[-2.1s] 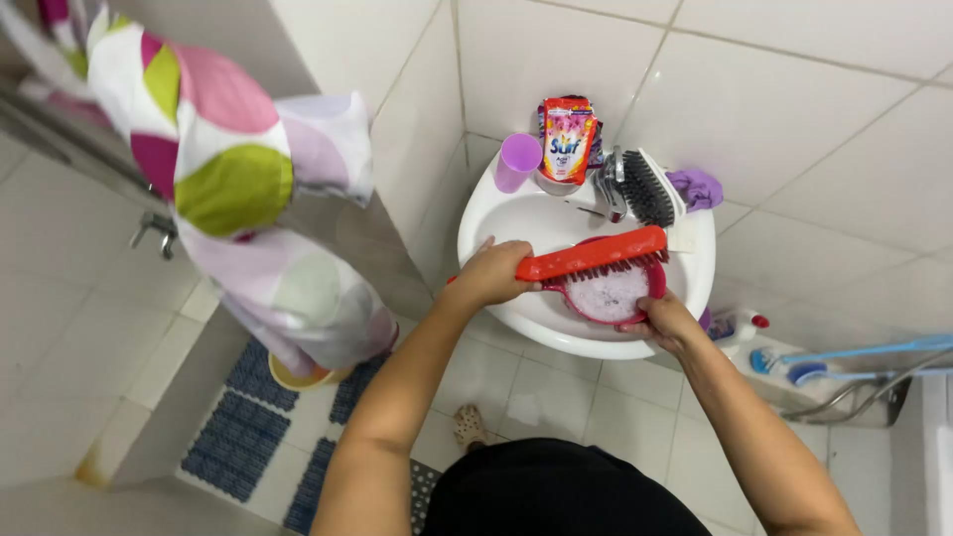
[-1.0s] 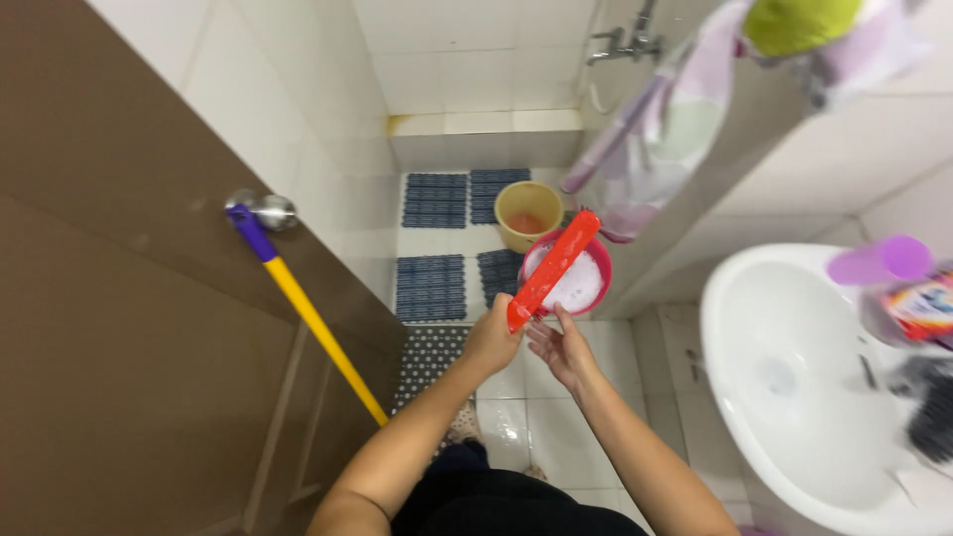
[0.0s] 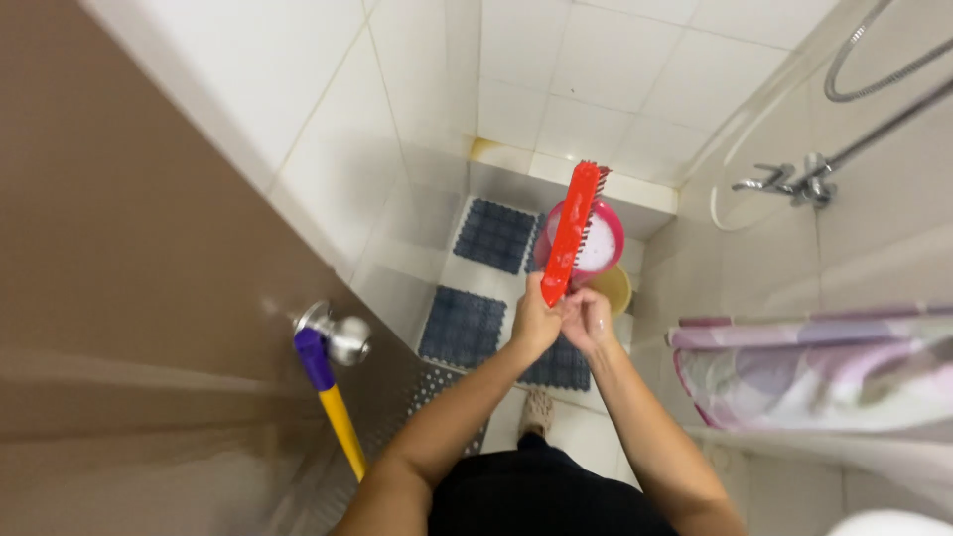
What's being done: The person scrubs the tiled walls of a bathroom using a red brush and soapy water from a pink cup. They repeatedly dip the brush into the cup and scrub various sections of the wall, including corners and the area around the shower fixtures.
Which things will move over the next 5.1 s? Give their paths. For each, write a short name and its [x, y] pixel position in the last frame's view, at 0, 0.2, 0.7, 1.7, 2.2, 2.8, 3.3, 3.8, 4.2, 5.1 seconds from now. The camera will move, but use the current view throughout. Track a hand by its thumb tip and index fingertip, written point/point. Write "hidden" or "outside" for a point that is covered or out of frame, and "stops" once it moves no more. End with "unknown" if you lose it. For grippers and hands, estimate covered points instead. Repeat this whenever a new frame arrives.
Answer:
red scrub brush: [570, 238] [530, 181] [470, 88] outside [393, 76] [376, 75] [389, 90] [413, 87] outside [415, 9]
pink cup with handle: [587, 240] [549, 182] [495, 92] [454, 87] [463, 110] [476, 105] [479, 96] [489, 87] [488, 68] [505, 50]
left hand: [565, 300]/[550, 277] [535, 235]/[520, 222] [476, 136]/[455, 132] [378, 30]/outside [398, 121]/[380, 90] [391, 125]/[363, 103] [405, 136]/[380, 118] [419, 123]/[397, 103] [405, 35]/[377, 4] [416, 49]/[397, 23]
right hand: [577, 291]/[564, 288] [535, 233]/[526, 223] [499, 142]/[493, 144] [487, 119]/[497, 119] [490, 133]/[500, 134] [502, 130]/[507, 132] [499, 127]/[506, 130] [507, 117]/[515, 121] [508, 94]/[513, 97] [522, 81]/[530, 85]

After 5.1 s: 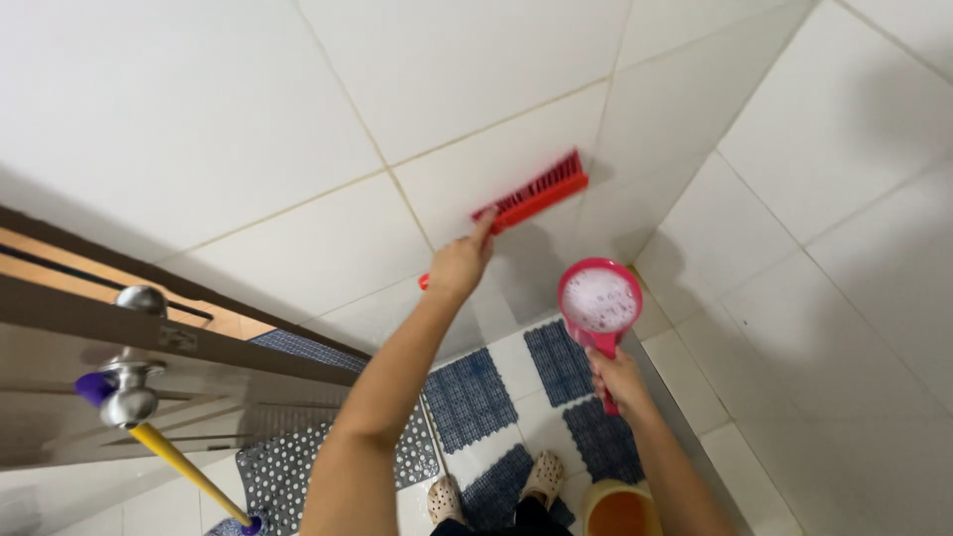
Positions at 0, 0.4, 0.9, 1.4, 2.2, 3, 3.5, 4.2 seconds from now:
red scrub brush: [521, 207] [448, 144] [447, 237] [515, 210] [578, 277] [575, 196] [590, 83] [579, 25]
pink cup with handle: [600, 301] [582, 297] [594, 297] [601, 285] [615, 293] [617, 276] [636, 278] [647, 272]
left hand: [488, 242]/[491, 208] [432, 202]/[418, 162] [427, 278]/[423, 246] [487, 244]/[484, 216] [554, 280]/[562, 269] [543, 227]/[553, 191] [551, 162]/[552, 114] [563, 114]/[553, 59]
right hand: [587, 346]/[595, 356] [576, 345]/[582, 354] [584, 342]/[591, 349] [594, 332]/[600, 338] [599, 337]/[605, 343] [601, 316]/[606, 322] [616, 322]/[623, 331] [625, 316]/[630, 324]

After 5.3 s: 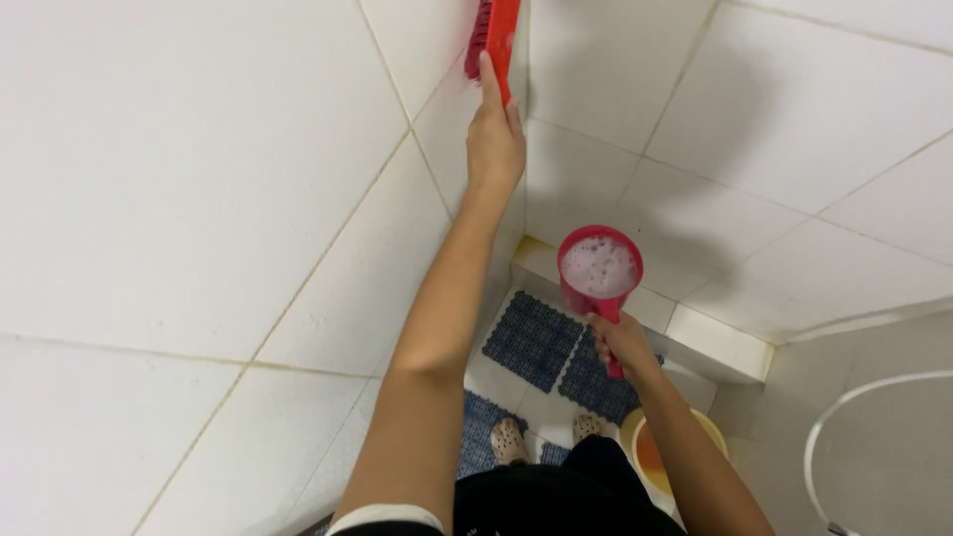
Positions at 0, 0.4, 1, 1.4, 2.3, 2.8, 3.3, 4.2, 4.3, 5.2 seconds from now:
red scrub brush: [497, 42] [504, 139] [446, 150] [453, 200] [512, 290] [442, 147] [489, 139] [336, 20] [225, 60] [441, 293]
pink cup with handle: [600, 268] [579, 272] [572, 280] [560, 279] [534, 280] [527, 263] [535, 270] [547, 296] [537, 301] [534, 324]
left hand: [514, 105]/[480, 59] [509, 194]/[485, 157] [453, 241]/[426, 201] [443, 262]/[428, 223] [485, 309]/[486, 284] [439, 246]/[414, 195] [479, 210]/[464, 163] [352, 120]/[308, 52] [263, 123]/[179, 54] [427, 339]/[426, 300]
right hand: [589, 314]/[599, 325] [578, 323]/[584, 330] [571, 324]/[580, 332] [560, 330]/[569, 335] [544, 333]/[550, 337] [533, 315]/[542, 319] [539, 317]/[548, 320] [545, 344]/[553, 350] [539, 347]/[548, 354] [541, 378]/[547, 377]

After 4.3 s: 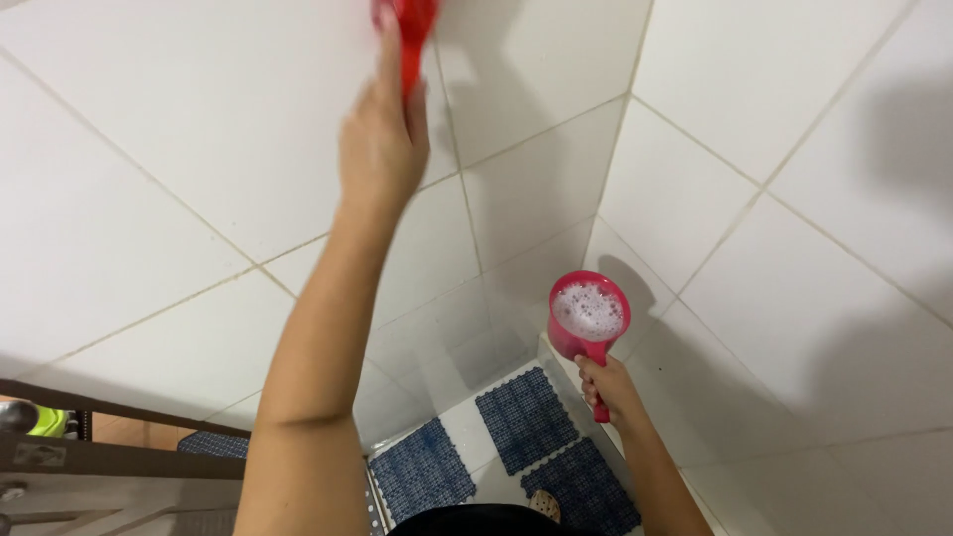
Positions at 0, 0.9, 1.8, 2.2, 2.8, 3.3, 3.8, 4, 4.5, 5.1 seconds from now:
red scrub brush: [410, 27] [502, 280] [337, 263] [396, 359] [413, 358] [464, 322] [526, 377] [529, 361] [495, 337] [523, 306]
pink cup with handle: [588, 314] [581, 331] [558, 374] [533, 387] [538, 374] [552, 373] [560, 376] [566, 375] [581, 361] [592, 362]
left hand: [418, 81]/[383, 15] [479, 317]/[487, 283] [341, 285]/[317, 256] [378, 406]/[376, 375] [403, 409]/[390, 375] [452, 366]/[440, 333] [505, 387]/[501, 374] [500, 377]/[504, 361] [484, 369]/[481, 336] [513, 338]/[511, 304]
right hand: [580, 358]/[586, 367] [574, 383]/[580, 385] [567, 436]/[572, 436] [544, 441]/[553, 442] [535, 425]/[543, 430] [543, 429]/[553, 441] [551, 428]/[560, 432] [559, 429]/[566, 433] [573, 414]/[580, 419] [581, 414]/[587, 422]

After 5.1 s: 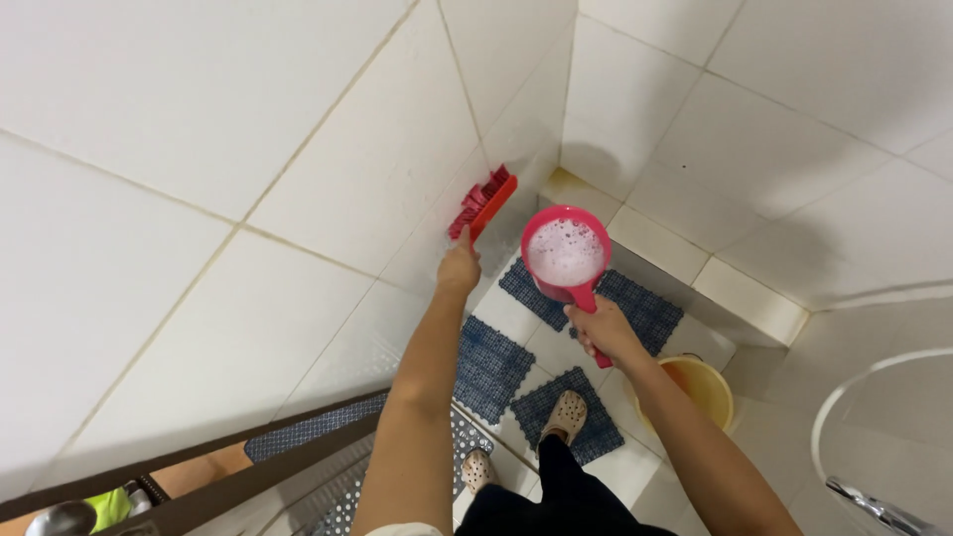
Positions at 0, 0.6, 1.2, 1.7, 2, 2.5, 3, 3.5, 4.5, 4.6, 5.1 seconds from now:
red scrub brush: [479, 211] [508, 105] [515, 76] [507, 71] [489, 219] [469, 218] [489, 231] outside [568, 194] [566, 189] [589, 152]
pink cup with handle: [566, 253] [590, 229] [608, 214] [601, 226] [592, 228] [566, 250] [574, 249] [592, 231] [598, 184] [594, 185] [623, 193]
left hand: [478, 248]/[465, 213] [496, 198]/[483, 150] [522, 174]/[513, 132] [507, 190]/[478, 146] [489, 276]/[468, 244] [464, 290]/[443, 257] [479, 283]/[463, 251] [524, 107]/[493, 54] [542, 212]/[545, 190] [541, 207]/[535, 198] [545, 172]/[535, 165]
right hand: [566, 308]/[574, 314] [583, 273]/[591, 284] [597, 265]/[606, 272] [600, 273]/[609, 281] [595, 276]/[604, 281] [572, 303]/[584, 310] [578, 300]/[587, 306] [590, 283]/[599, 291] [600, 240]/[605, 243] [597, 242]/[605, 245] [620, 235]/[629, 242]

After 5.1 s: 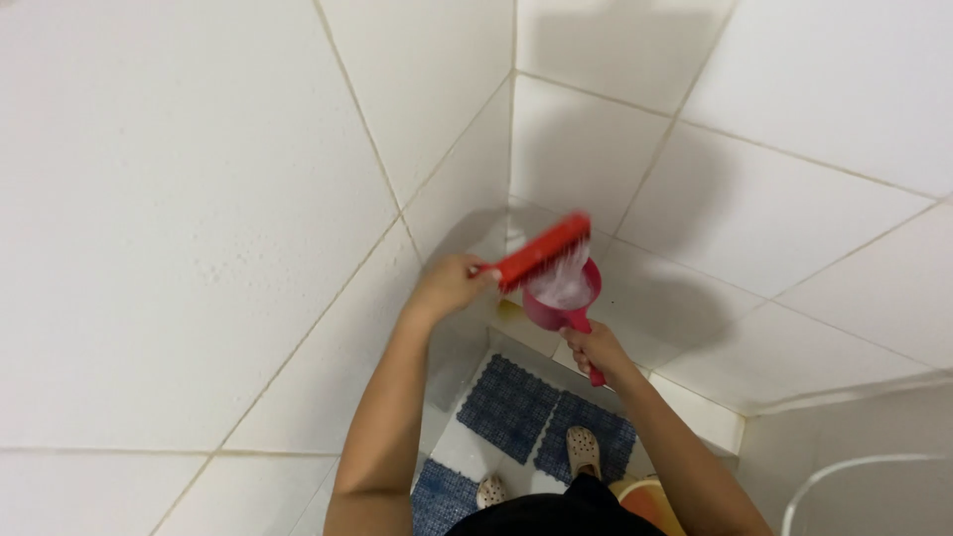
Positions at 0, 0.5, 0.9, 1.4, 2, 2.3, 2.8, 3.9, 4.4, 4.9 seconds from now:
red scrub brush: [532, 259] [546, 57] outside outside [690, 80] [670, 65] [664, 72] [649, 302] [699, 203] [809, 31]
pink cup with handle: [561, 293] [589, 240] [644, 239] [643, 244] [646, 264] [646, 269] [650, 308] [672, 325] [688, 325] [758, 268]
left hand: [497, 276]/[488, 271] [568, 131]/[548, 118] [566, 67]/[539, 43] [621, 55]/[610, 19] [609, 101]/[626, 71] [629, 91]/[645, 59] [623, 111]/[631, 61] [633, 286]/[633, 287] [642, 199]/[640, 183] [766, 59]/[761, 37]
right hand: [563, 329]/[571, 335] [589, 285]/[601, 296] [633, 285]/[644, 295] [634, 286]/[643, 298] [629, 306]/[636, 318] [627, 310]/[632, 322] [626, 345]/[629, 351] [637, 366]/[641, 373] [658, 363]/[663, 374] [717, 305]/[720, 317]

